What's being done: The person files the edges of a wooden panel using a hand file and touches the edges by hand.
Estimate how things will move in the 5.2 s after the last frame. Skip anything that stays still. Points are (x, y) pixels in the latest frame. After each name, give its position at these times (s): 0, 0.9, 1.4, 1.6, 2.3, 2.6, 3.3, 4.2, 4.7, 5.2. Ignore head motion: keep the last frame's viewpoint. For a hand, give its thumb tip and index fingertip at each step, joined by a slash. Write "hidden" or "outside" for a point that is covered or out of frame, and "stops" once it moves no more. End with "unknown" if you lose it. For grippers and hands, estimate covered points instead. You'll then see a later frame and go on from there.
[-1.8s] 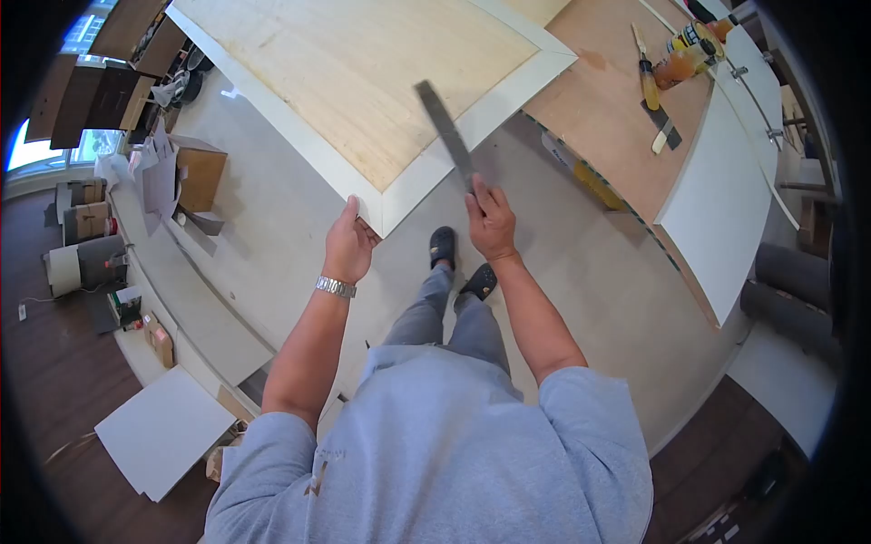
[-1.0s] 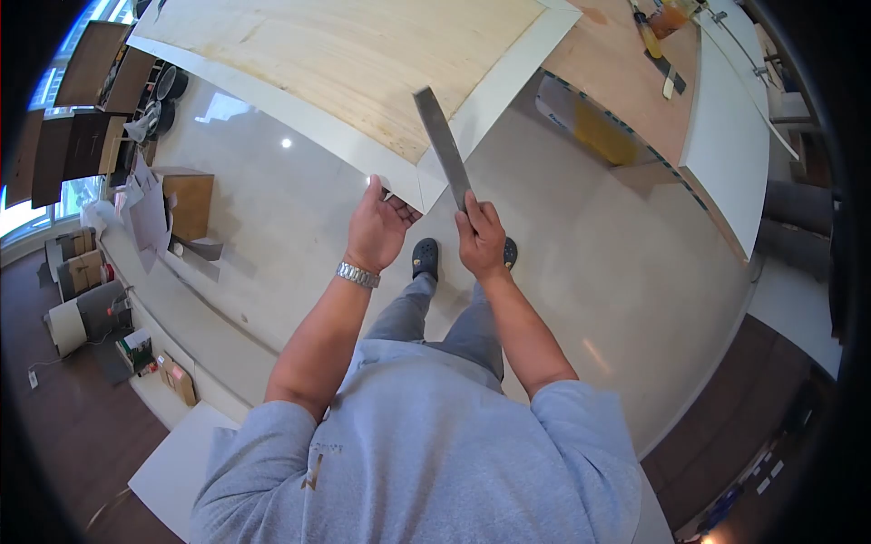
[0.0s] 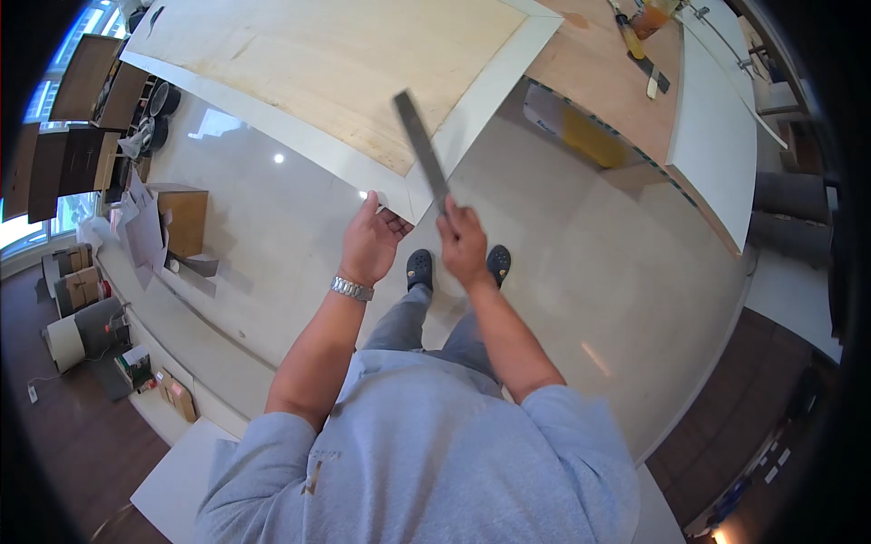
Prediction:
metal hand file with black and yellow handle: (435, 180) (518, 99) (528, 85) (541, 80) (576, 17) (518, 53) (505, 262) (474, 316) (467, 298) (480, 266)
left hand: (374, 193)/(395, 196) (397, 202)/(397, 195) (399, 197)/(398, 192) (403, 193)/(403, 190) (438, 130)/(413, 133) (564, 88)/(536, 81) (535, 271)/(537, 279) (511, 321)/(520, 335) (505, 313)/(508, 327) (510, 278)/(506, 290)
right hand: (438, 222)/(445, 194) (506, 126)/(519, 99) (525, 105)/(531, 83) (541, 104)/(553, 81) (578, 21)/(567, 18) (535, 67)/(512, 57) (553, 111)/(525, 77) (541, 49)/(532, 33) (530, 66)/(521, 48) (524, 89)/(520, 68)

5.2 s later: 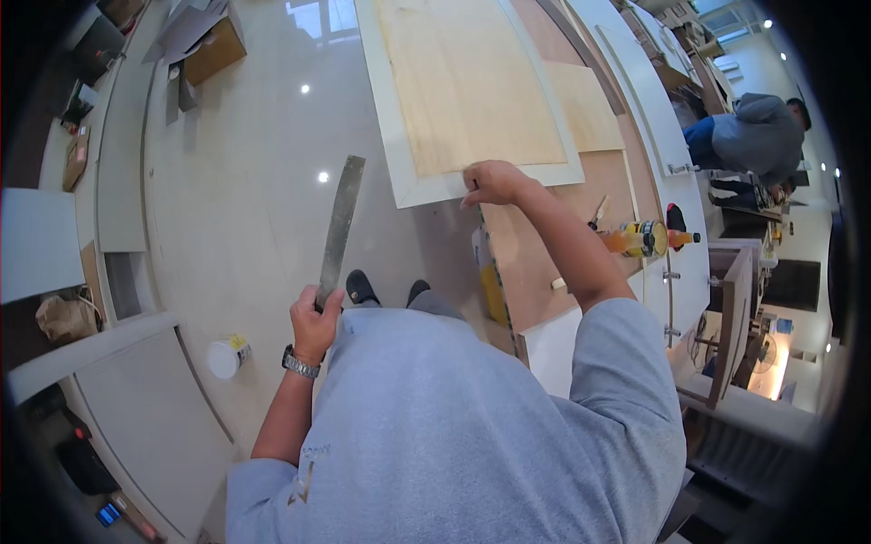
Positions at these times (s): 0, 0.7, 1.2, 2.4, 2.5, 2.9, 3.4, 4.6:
metal hand file with black and yellow handle: (331, 268) (402, 252) (440, 207) (386, 263) (368, 276) (348, 263) (325, 218) (383, 178)
left hand: (340, 291)/(332, 297) (412, 266)/(384, 245) (443, 228)/(430, 203) (398, 279)/(381, 265) (382, 290)/(367, 280) (356, 276)/(343, 265) (324, 234)/(316, 215) (377, 190)/(385, 169)
right hand: (464, 203)/(477, 191) (456, 188)/(471, 184) (534, 227)/(537, 231) (480, 196)/(486, 177) (467, 200)/(473, 181) (426, 199)/(438, 186) (391, 194)/(410, 195) (489, 205)/(493, 181)

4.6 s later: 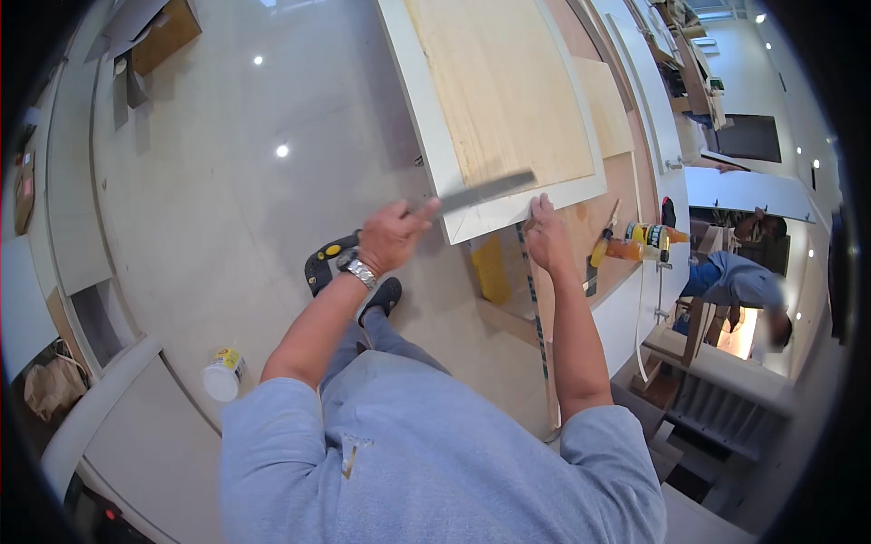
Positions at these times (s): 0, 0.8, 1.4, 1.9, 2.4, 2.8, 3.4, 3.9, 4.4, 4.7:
metal hand file with black and yellow handle: (433, 209) (442, 238) (392, 202) (373, 147) (369, 126) (375, 119) (363, 56) (379, 57) (415, 138) (375, 113)
left hand: (424, 222)/(438, 200) (426, 251)/(438, 228) (392, 220)/(399, 194) (376, 168)/(384, 143) (369, 142)/(377, 116) (369, 136)/(378, 111) (361, 77)/(372, 52) (377, 74)/(389, 47) (405, 152)/(423, 126) (369, 131)/(378, 100)
right hand: (533, 228)/(533, 200) (535, 228)/(534, 198) (531, 226)/(535, 198) (536, 227)/(535, 199) (535, 230)/(535, 200) (532, 232)/(534, 202) (419, 142)/(450, 109) (417, 130)/(441, 103) (515, 167)/(530, 154) (549, 177)/(563, 167)

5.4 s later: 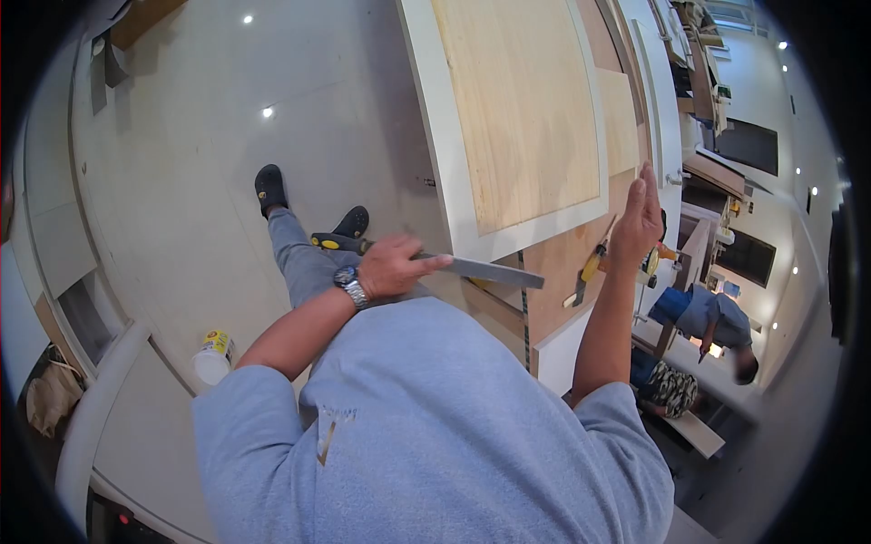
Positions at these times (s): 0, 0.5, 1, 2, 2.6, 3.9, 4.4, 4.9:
metal hand file with black and yellow handle: (433, 260) (425, 267) (322, 220) (395, 45) (371, 92) (380, 6) (386, 36) (382, 73)
left hand: (422, 264)/(452, 259) (414, 275)/(439, 268) (325, 235)/(331, 207) (377, 57)/(397, 37) (361, 99)/(387, 79) (370, 16)/outside (377, 42)/(404, 21) (376, 86)/(405, 64)
right hand: (640, 181)/(646, 166) (459, 232)/(447, 198) (431, 103)/(417, 73) (486, 60)/(503, 48) (506, 66)/(506, 53) (469, 44)/(494, 44) (512, 79)/(526, 80) (532, 74)/(534, 84)

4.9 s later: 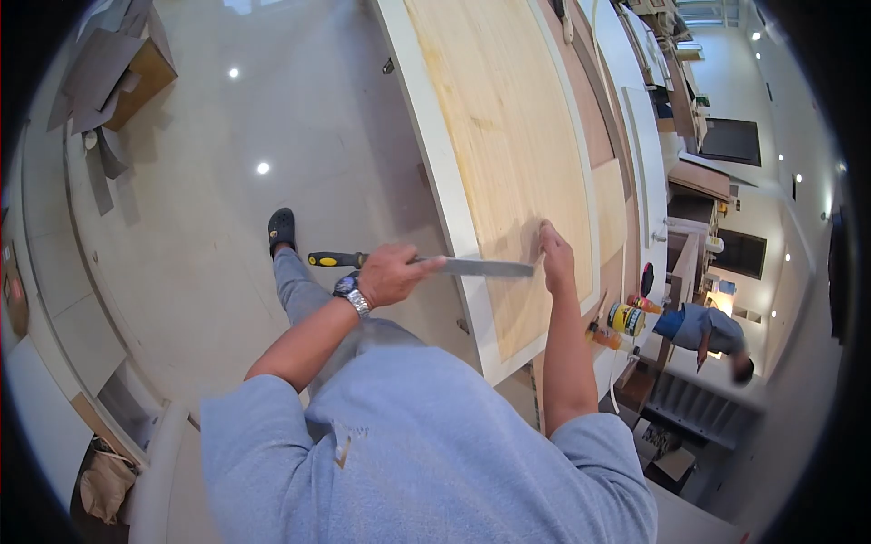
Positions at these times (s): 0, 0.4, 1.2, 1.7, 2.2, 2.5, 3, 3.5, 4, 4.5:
metal hand file with black and yellow handle: (427, 264) (393, 113) (356, 71) (354, 78) (340, 49) (379, 59) (370, 80) (369, 38) (359, 13) (349, 8)
left hand: (422, 272)/(448, 260) (396, 128)/(408, 104) (355, 87)/(365, 61) (347, 100)/(366, 74) (338, 63)/(349, 42) (369, 68)/(386, 44) (363, 88)/(390, 70) (365, 46)/(384, 24) (355, 23)/(373, 2) (338, 14)/outside
right hand: (542, 228)/(542, 224) (441, 202)/(475, 171) (490, 152)/(520, 146) (488, 151)/(519, 145) (487, 152)/(517, 143) (488, 150)/(518, 142) (489, 151)/(519, 145) (454, 88)/(483, 88) (456, 28)/(494, 35) (456, 24)/(493, 36)

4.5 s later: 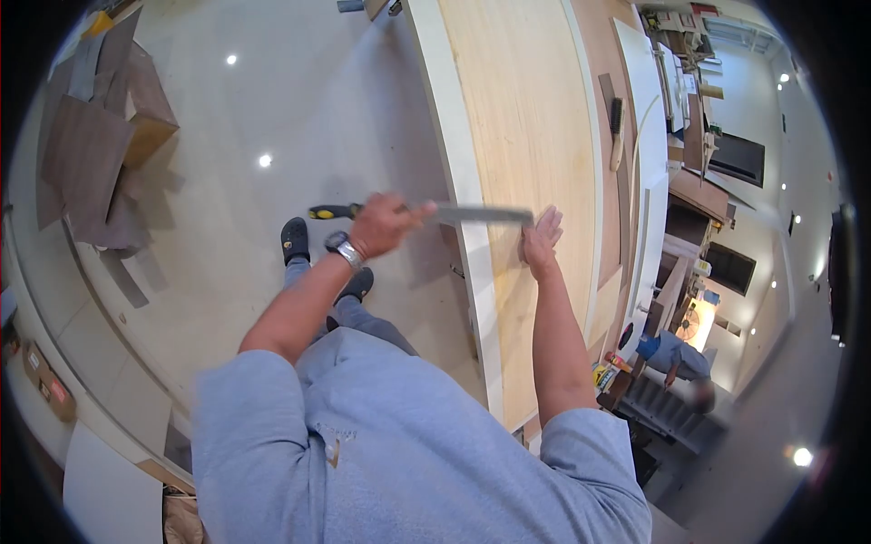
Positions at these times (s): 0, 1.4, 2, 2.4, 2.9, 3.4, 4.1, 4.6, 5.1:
metal hand file with black and yellow handle: (425, 212) (440, 240) (353, 124) (397, 92) (433, 152) (435, 167) (356, 31) outside (398, 47)
left hand: (410, 209)/(435, 195) (433, 247)/(455, 232) (353, 141)/(352, 108) (391, 111)/(407, 83) (416, 161)/(442, 142) (418, 174)/(444, 157) (359, 48)/(370, 18) (367, 10)/outside (388, 62)/(407, 38)
right hand: (524, 213)/(552, 209) (483, 255)/(511, 223) (432, 133)/(465, 86) (508, 174)/(536, 160) (510, 175)/(537, 162) (511, 173)/(538, 161) (506, 96)/(530, 93) stops

